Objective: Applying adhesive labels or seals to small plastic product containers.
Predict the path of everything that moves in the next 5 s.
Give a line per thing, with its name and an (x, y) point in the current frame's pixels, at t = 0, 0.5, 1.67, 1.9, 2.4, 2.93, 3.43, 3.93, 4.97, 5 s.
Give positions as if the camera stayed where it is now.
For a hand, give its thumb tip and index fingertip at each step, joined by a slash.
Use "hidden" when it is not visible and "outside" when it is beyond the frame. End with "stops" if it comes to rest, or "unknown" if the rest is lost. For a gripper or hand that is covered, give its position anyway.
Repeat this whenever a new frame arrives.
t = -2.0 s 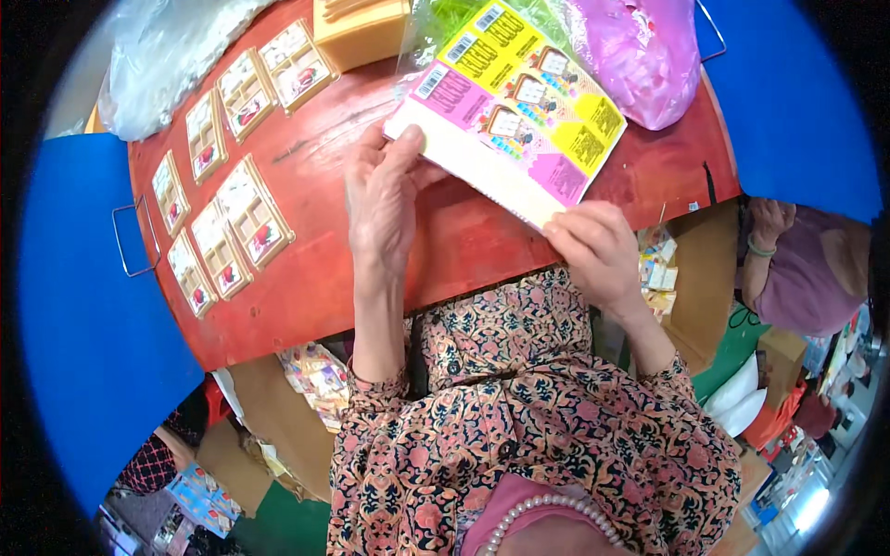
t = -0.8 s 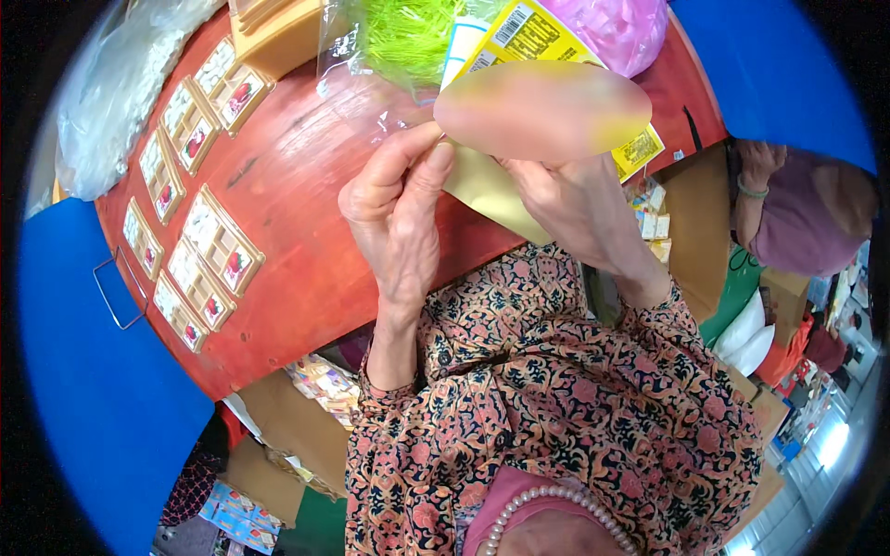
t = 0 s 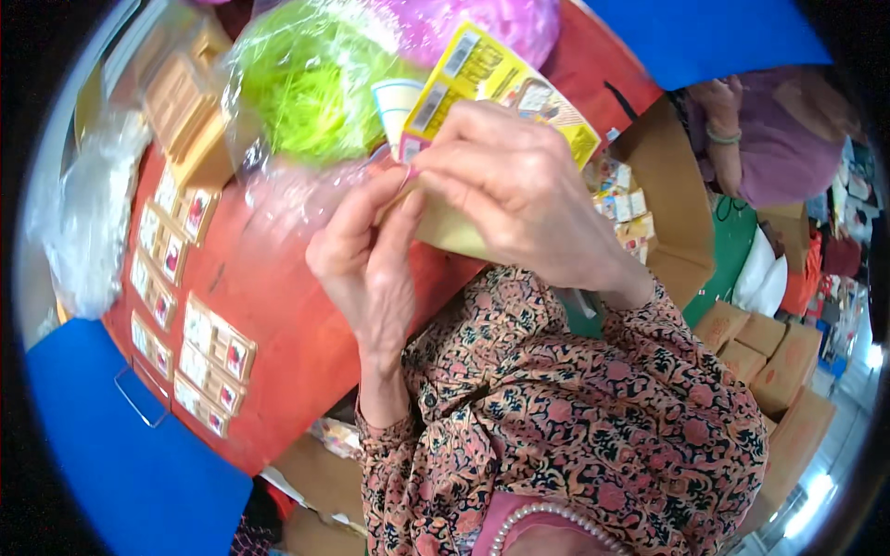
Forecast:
label backing sheet: (480, 146) (463, 163) (456, 198) (455, 195) (453, 193) (455, 187) (450, 184) (430, 44) (341, 29) (341, 29)
pink label strip: (413, 147) (391, 155) (442, 218) (451, 201) (451, 209) (458, 190) (479, 181) (654, 85) (546, 166) (540, 169)
yellow label strip: (438, 108) (423, 108) (415, 131) (417, 128) (419, 126) (434, 122) (465, 102) outside outside outside
left hand: (408, 195)/(401, 171) (396, 195)/(390, 174) (383, 199)/(388, 183) (385, 197)/(387, 182) (387, 193)/(390, 181) (402, 193)/(396, 182) (391, 181)/(392, 176) (267, 109)/(276, 96) (358, 194)/(305, 122) (424, 221)/(380, 122)
right hand: (435, 186)/(432, 168) (417, 181)/(407, 162) (400, 185)/(408, 180) (402, 184)/(408, 174) (406, 185)/(408, 172) (416, 179)/(418, 171) (436, 166)/(440, 161) (732, 109)/(722, 69) (634, 95)/(613, 71) (631, 94)/(610, 72)

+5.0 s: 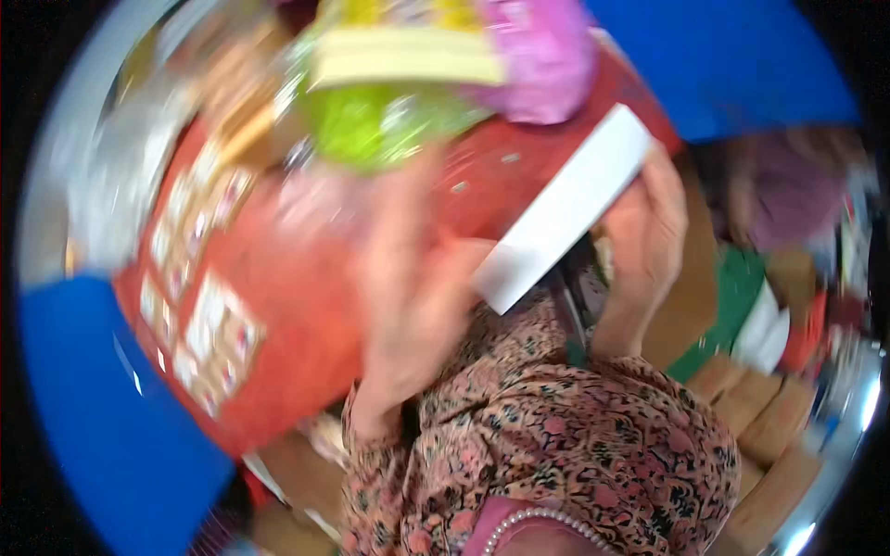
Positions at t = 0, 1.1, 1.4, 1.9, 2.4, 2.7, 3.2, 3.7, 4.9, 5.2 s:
pink label strip: (562, 208) (362, 298) (372, 316) (374, 297) (312, 333) (302, 330) (294, 331) (301, 321) (341, 372) (351, 396)
beige plastic candy tray: (227, 324) (227, 321) (235, 316) (304, 308) (301, 318) (301, 318) (301, 318) (301, 318) (330, 363) (337, 386)
left hand: (459, 241)/(433, 148) (234, 304)/(194, 306) (267, 298)/(217, 294) (315, 320)/(276, 294) (273, 343)/(274, 335) (258, 338)/(264, 336) (252, 337)/(256, 335) (263, 324)/(270, 330) (316, 386)/(321, 398) (335, 416)/(337, 408)
right hand: (650, 149)/(634, 126) (394, 307)/(393, 297) (396, 320)/(396, 310) (402, 296)/(407, 289) (338, 326)/(339, 314) (331, 319)/(328, 288) (325, 324)/(331, 316) (325, 310)/(339, 300) (352, 350)/(365, 331) (354, 374)/(362, 354)

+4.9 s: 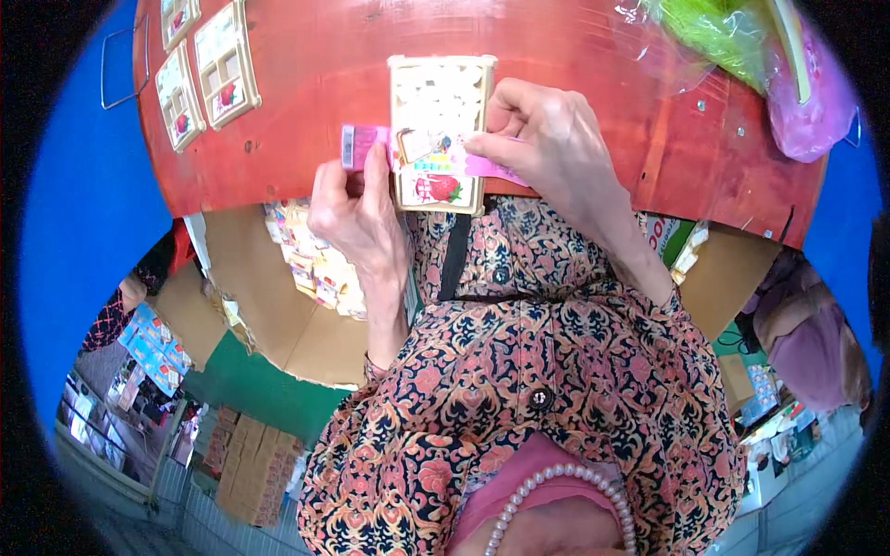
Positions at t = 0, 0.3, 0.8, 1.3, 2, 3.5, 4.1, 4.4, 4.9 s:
pink label strip: (431, 153) (413, 189) (403, 194) (418, 169) (493, 210) (556, 248) (616, 271) (627, 254) (549, 146)
beige plastic candy tray: (441, 133) (414, 167) (399, 175) (426, 129) (595, 205) (612, 282) (666, 269) (671, 248) (554, 118)
left hand: (374, 150)/(367, 169) (364, 201)/(369, 191) (375, 214)/(344, 188) (392, 190)/(321, 162) (489, 196)/(506, 190) (565, 224)/(565, 189) (593, 219)/(590, 209) (599, 273)/(602, 196) (545, 141)/(553, 116)
right hand: (479, 136)/(511, 128) (452, 167)/(480, 149) (444, 180)/(465, 154) (477, 156)/(464, 132) (572, 183)/(558, 144) (599, 227)/(583, 205) (646, 248)/(607, 218) (695, 212)/(625, 211) (587, 161)/(581, 92)

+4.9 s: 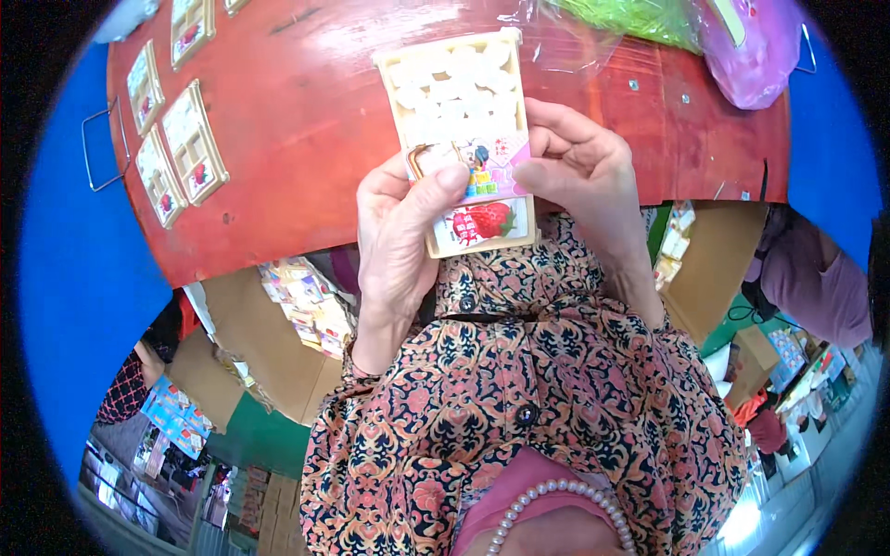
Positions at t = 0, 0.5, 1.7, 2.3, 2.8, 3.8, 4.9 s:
label backing sheet: (729, 17) (729, 17) (729, 17) (729, 17) outside (690, 52) (695, 89)
yellow label strip: hidden hidden hidden hidden hidden outside (760, 29)
left hand: (458, 167)/(471, 138) (418, 156)/(460, 140) (337, 332)/(323, 331) (183, 322)/(172, 306) outside outside (674, 32)/(681, 15)
right hand: (514, 174)/(500, 106) (502, 162)/(497, 91) (443, 202)/(426, 170) (674, 91)/(678, 43) outside outside (717, 48)/(726, 34)

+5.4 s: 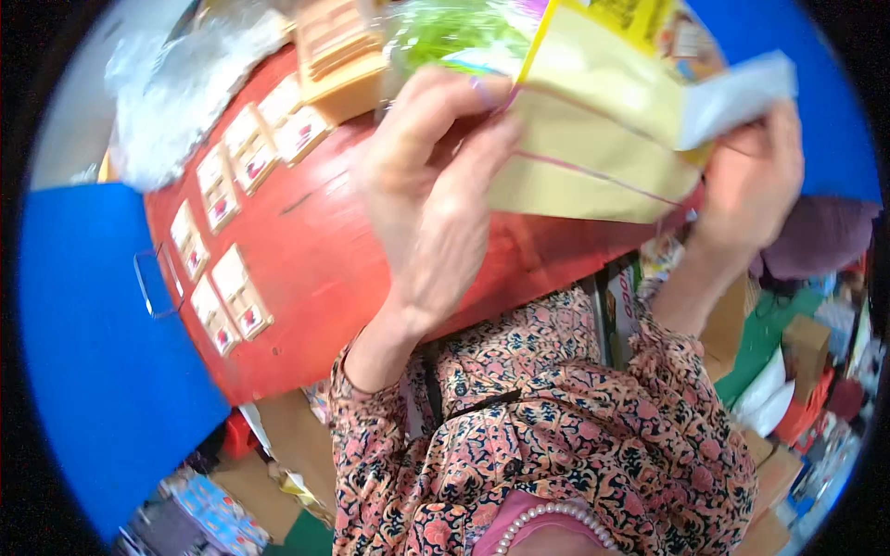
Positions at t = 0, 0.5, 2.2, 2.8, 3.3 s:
label backing sheet: (598, 125) outside (487, 85) stops
yellow label strip: (734, 100) (774, 145) (612, 241) (380, 320) (341, 313)
beige plastic candy tray: (293, 118) (293, 118) (360, 266) (341, 280) (341, 280)
left hand: (516, 122)/(509, 92) outside (361, 252)/(322, 219) (407, 365)/(364, 295) (315, 324)/(311, 270)
right hand: (779, 106)/(769, 81) (786, 165)/(797, 153) (708, 155)/(679, 120) (482, 269)/(464, 250) (413, 280)/(404, 250)

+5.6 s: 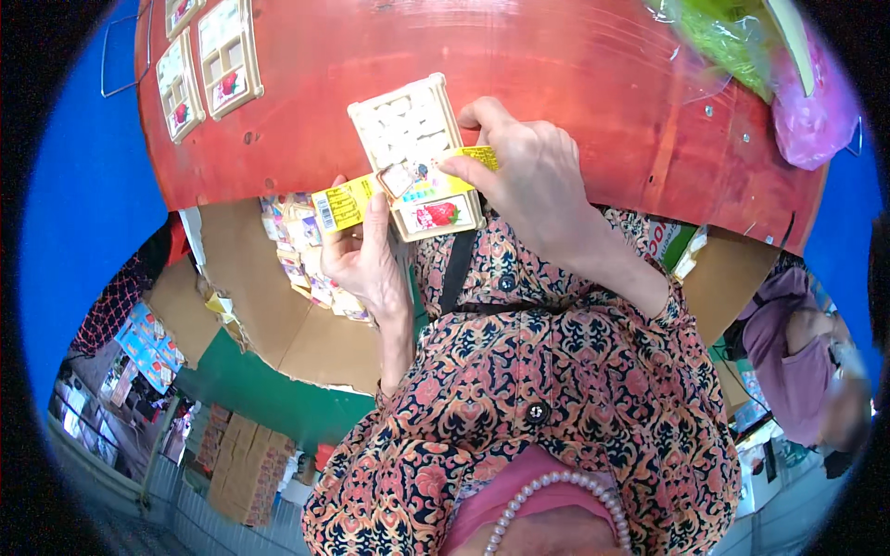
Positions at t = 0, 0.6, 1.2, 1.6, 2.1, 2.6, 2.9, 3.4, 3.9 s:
yellow label strip: (414, 182) (403, 166) (465, 149) (507, 148) (564, 171) (599, 222) (607, 246) (618, 231) (620, 230)
beige plastic candy tray: (416, 157) (398, 142) (475, 108) (527, 110) (641, 175) (688, 234) (676, 252) (681, 237) (682, 235)
left hand: (376, 195)/(345, 180) (374, 184)/(323, 155) (435, 165)/(359, 112) (440, 115)/(482, 102) (577, 199)/(587, 141) (588, 245)/(618, 152) (609, 225)/(616, 201) (618, 202)/(626, 182) (625, 202)/(618, 176)
right hand: (451, 162)/(474, 132) (460, 136)/(498, 83) (505, 144)/(479, 115) (550, 140)/(516, 110) (628, 168)/(591, 154) (670, 201)/(630, 203) (665, 221)/(621, 217) (672, 193)/(633, 198) (684, 206)/(626, 176)

